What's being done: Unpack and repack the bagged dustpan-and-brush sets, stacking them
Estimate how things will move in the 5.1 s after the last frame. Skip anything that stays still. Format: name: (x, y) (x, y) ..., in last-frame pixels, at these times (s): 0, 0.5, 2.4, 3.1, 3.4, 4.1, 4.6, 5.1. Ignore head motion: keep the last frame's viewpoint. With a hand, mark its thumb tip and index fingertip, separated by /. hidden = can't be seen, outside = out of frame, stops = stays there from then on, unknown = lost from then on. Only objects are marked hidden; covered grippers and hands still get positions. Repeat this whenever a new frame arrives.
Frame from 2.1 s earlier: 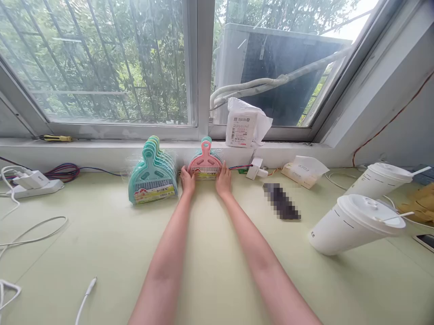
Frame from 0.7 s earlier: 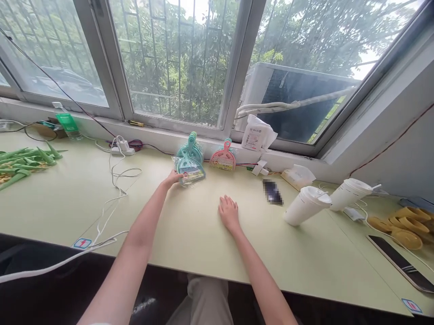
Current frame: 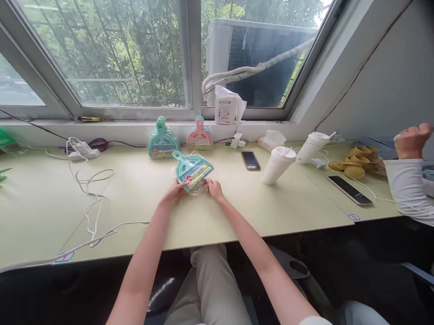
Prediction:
teal dustpan: (192, 170) (201, 173) (193, 176) (194, 180) (179, 186) (179, 187) (179, 187) (184, 191)
teal brush with blue bristles: (193, 171) (202, 174) (193, 178) (216, 185) (212, 188) (212, 186) (211, 188) (218, 192)
colorful paper label: (197, 178) (208, 181) (238, 179) stops
clear plastic bag: (193, 173) (202, 176) (135, 180) stops
left hand: (189, 182)/(188, 174) (187, 175)/(194, 179) (184, 172)/(186, 169) (184, 176)/(185, 172) (168, 181)/(171, 176) (164, 175)/(168, 173) (159, 176)/(164, 174) (170, 175)/(168, 178)
right hand: (207, 177)/(201, 184) (210, 176)/(215, 173) (228, 168)/(221, 177) (218, 172)/(210, 177) (222, 176)/(221, 179) (219, 172)/(218, 180) (218, 175)/(221, 176) (212, 179)/(216, 177)

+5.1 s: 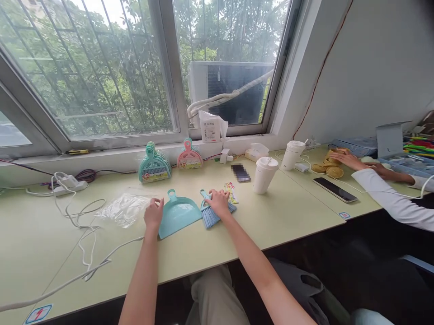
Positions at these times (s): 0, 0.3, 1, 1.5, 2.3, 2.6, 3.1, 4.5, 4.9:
teal dustpan: (178, 214) (183, 221) (207, 207) (204, 210) (205, 211) (202, 212) (186, 193) (181, 196) (182, 196)
teal brush with blue bristles: (214, 210) (214, 212) (210, 208) (207, 210) (207, 212) (201, 216) (189, 195) (183, 197) (184, 198)
colorful paper label: (231, 192) (231, 192) (231, 192) (231, 192) (231, 192) (231, 192) hidden (208, 201) (213, 194)
left hand: (162, 200)/(162, 203) (176, 205)/(171, 208) (191, 207)/(192, 199) (183, 206)/(191, 202) (187, 208)/(194, 207) (181, 199)/(172, 187) (182, 196)/(181, 195) (176, 196)/(174, 193) (178, 197)/(175, 194)
right hand: (206, 198)/(209, 195) (209, 202)/(208, 197) (204, 201)/(203, 198) (196, 204)/(196, 202) (198, 207)/(195, 205) (198, 201)/(198, 194) (218, 191)/(222, 183) (211, 200)/(207, 194) (214, 191)/(215, 192)

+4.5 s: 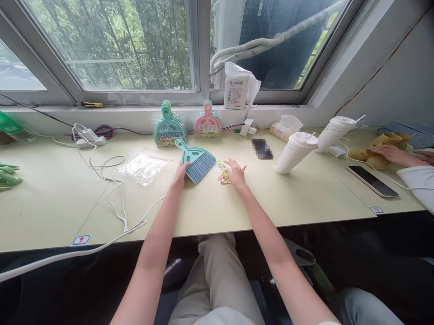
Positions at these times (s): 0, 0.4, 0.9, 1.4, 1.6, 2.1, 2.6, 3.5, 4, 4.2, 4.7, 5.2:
teal dustpan: (196, 162) (197, 163) (203, 160) (207, 160) (209, 160) (215, 161) (210, 169) (209, 162) (211, 160) (213, 158) (213, 157) (217, 155)
teal brush with blue bristles: (197, 164) (199, 165) (204, 161) (207, 160) (210, 160) (216, 160) (210, 169) (210, 162) (212, 160) (213, 158) (214, 158) (218, 156)
colorful paper label: (223, 172) (230, 165) (212, 162) (214, 165) (215, 166) (219, 166) (215, 171) (213, 167) (215, 165) (217, 164) (217, 164) (220, 161)
clear plastic bag: (144, 168) (144, 168) (144, 168) (144, 168) (144, 168) (156, 167) (168, 164) (194, 143) (200, 147) (205, 151) (207, 152) (213, 151)
left hand: (191, 163)/(189, 159) (193, 163)/(190, 160) (204, 165)/(200, 160) (204, 169)/(201, 160) (206, 170)/(205, 161) (174, 167)/(177, 169) (180, 169)/(187, 167) (189, 158)/(187, 153) (199, 161)/(202, 159) (206, 166)/(211, 166) (210, 169)/(210, 161) (211, 168)/(214, 161)
right hand: (226, 171)/(223, 164) (232, 162)/(232, 164) (207, 169)/(211, 160) (219, 164)/(220, 160) (217, 165)/(217, 163) (223, 166)/(225, 163) (219, 170)/(219, 166) (218, 166)/(219, 163) (219, 164)/(220, 161) (221, 163)/(222, 161) (219, 164)/(220, 161) (222, 162)/(223, 159)

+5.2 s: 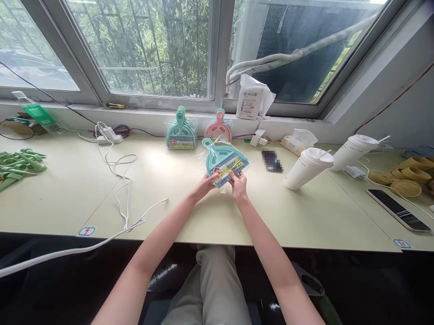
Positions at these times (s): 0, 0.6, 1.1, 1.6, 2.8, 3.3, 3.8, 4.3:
teal dustpan: (225, 162) (222, 163) (219, 162) (226, 160) (224, 163) (210, 161) (216, 171) (222, 172)
teal brush with blue bristles: (226, 163) (223, 164) (219, 163) (227, 161) (225, 164) (210, 162) (217, 172) (222, 173)
colorful paper label: (228, 170) (226, 170) (221, 171) (228, 170) (227, 171) (212, 167) (218, 176) (222, 180)
clear plastic bag: (221, 158) (219, 161) (219, 162) (227, 162) (225, 167) (211, 163) (217, 172) (222, 175)
left hand: (218, 175)/(222, 169) (196, 162)/(215, 163) (202, 164)/(215, 164) (219, 173)/(220, 169) (219, 177)/(219, 172) (201, 172)/(203, 166) (208, 180)/(212, 177) (213, 179)/(212, 173)

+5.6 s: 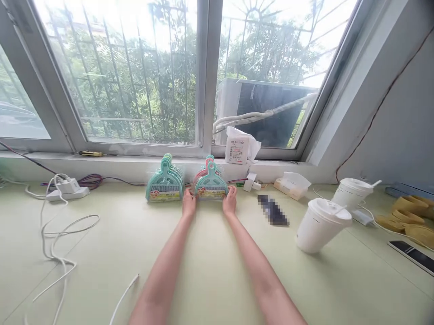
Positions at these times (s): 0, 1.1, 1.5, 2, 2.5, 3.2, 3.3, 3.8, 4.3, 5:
teal dustpan: (164, 185) (164, 185) (163, 189) (176, 208) (208, 254) (211, 227) (208, 229) (219, 242) (219, 252) (234, 235)
teal brush with blue bristles: (164, 186) (164, 186) (163, 190) (177, 209) (209, 254) (213, 228) (209, 230) (221, 243) (221, 251) (235, 236)
colorful paper label: (164, 195) (164, 195) (164, 201) (182, 214) (214, 253) (223, 233) (223, 233) (228, 240) (228, 242) (240, 233)
clear plastic bag: (164, 188) (164, 188) (163, 192) (177, 209) (207, 246) (209, 222) (206, 225) (216, 237) (208, 241) (123, 229)
left hand: (195, 197)/(193, 190) (190, 203)/(190, 189) (160, 196)/(147, 190) (168, 211)/(163, 206) unknown
right hand: (225, 195)/(226, 189) (226, 189)/(234, 180) (239, 218)/(244, 206) (234, 238)/(229, 229) (223, 267)/(218, 268) (231, 236)/(231, 224) (229, 236)/(232, 221) (229, 242)/(236, 230) (232, 245)/(234, 232) (242, 237)/(245, 231)

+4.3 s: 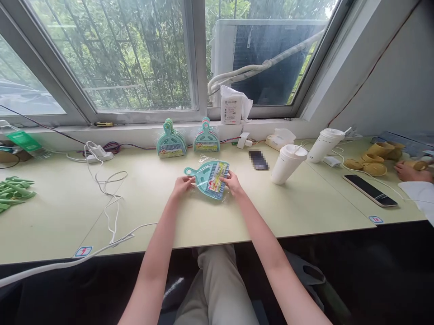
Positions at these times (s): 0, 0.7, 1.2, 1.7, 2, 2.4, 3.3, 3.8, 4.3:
teal dustpan: (210, 179) (220, 171) (208, 175) (211, 186) (213, 192) (210, 186) (208, 181) (208, 182) (201, 180)
teal brush with blue bristles: (211, 179) (221, 171) (209, 175) (210, 187) (210, 195) (208, 189) (207, 183) (206, 184) hidden
colorful paper label: (218, 177) (227, 173) (216, 174) (255, 172) stops
clear plastic bag: (205, 180) (146, 172) (158, 177) stops
left hand: (192, 176)/(191, 176) (168, 173)/(149, 168) (199, 177)/(199, 172) unknown
right hand: (219, 178)/(222, 171) (227, 173)/(230, 171) (218, 174)/(219, 172) (238, 167)/(230, 175) (211, 181)/(211, 181) (215, 177)/(214, 180) (214, 173)/(215, 181) (212, 168)/(211, 176) unknown

